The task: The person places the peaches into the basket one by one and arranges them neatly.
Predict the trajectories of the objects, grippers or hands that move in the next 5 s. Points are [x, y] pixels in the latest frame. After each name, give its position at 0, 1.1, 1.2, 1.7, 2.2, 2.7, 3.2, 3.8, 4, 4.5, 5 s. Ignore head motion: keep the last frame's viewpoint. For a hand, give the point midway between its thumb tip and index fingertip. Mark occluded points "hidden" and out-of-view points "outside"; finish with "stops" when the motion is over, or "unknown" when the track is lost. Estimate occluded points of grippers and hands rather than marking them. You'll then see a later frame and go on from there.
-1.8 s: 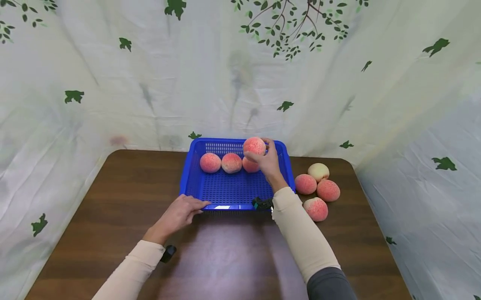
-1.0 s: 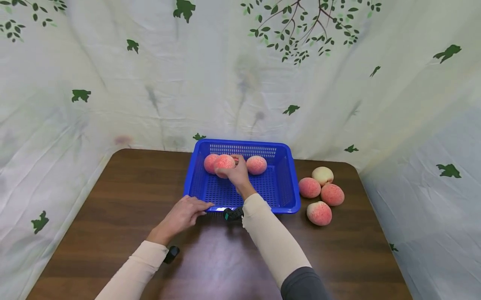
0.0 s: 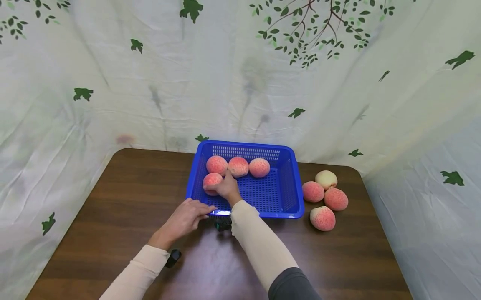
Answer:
pink and cream peach: [322, 218] [322, 218] [322, 218] [322, 218] [322, 218] [322, 218] [323, 217] [328, 216] [330, 214] [329, 196] [310, 179]
right hand: [206, 179] [225, 172] [234, 171] [291, 171] [325, 190] [321, 209] [315, 212] [323, 212] [325, 209] [322, 191] [305, 174]

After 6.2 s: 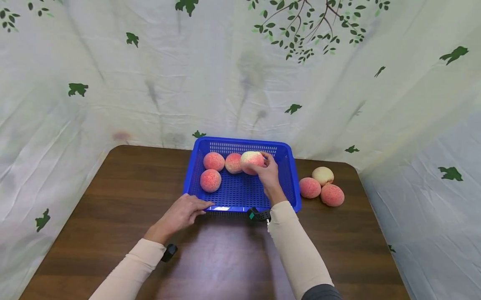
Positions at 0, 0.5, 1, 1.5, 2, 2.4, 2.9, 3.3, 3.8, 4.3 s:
pink and cream peach: [253, 163] [241, 167] [232, 177] [231, 181] stops
right hand: [246, 158] [235, 163] [225, 174] [225, 176] [224, 178] [225, 175] [238, 167] [264, 161] [302, 160] [331, 177]

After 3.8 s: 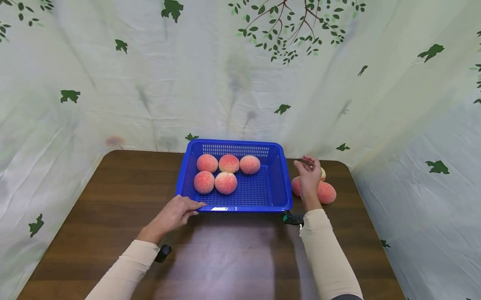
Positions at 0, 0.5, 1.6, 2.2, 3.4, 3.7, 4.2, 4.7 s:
pink peach: [325, 193] [325, 193] [325, 192] [332, 194] [309, 171] [296, 165] [276, 162] [261, 167]
right hand: [292, 159] [321, 175] [319, 189] [328, 190] [305, 167] [292, 162] [273, 159] [257, 165]

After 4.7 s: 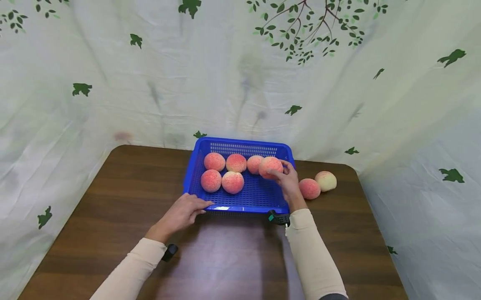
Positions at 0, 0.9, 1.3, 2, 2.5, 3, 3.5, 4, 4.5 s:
pink peach: [271, 168] [255, 181] stops
right hand: [265, 165] [249, 176] [247, 178] [255, 170] [280, 164] [312, 175] [309, 185] [302, 186] [308, 187]

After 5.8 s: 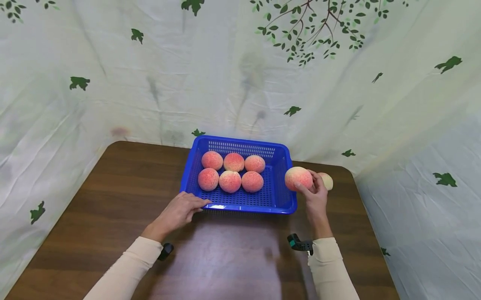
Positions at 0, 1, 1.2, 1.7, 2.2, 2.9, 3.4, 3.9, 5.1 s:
pink peach: [298, 179] [250, 192] [246, 194] stops
right hand: [294, 176] [245, 189] [240, 192] [234, 194] [234, 194] [246, 181] [282, 173] [317, 169] [317, 178]

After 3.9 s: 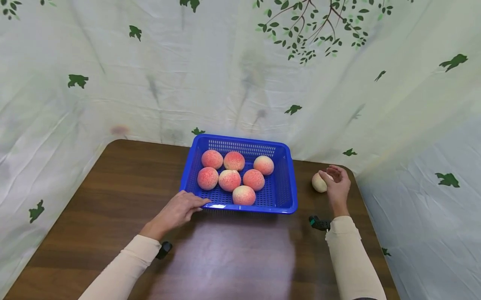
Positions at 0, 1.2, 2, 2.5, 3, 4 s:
pale yellow peach with pink blush: [321, 182] [324, 182] [320, 175] [306, 178] [291, 183] [271, 193]
right hand: [317, 168] [318, 177] [312, 171] [299, 174] [282, 178] [259, 189]

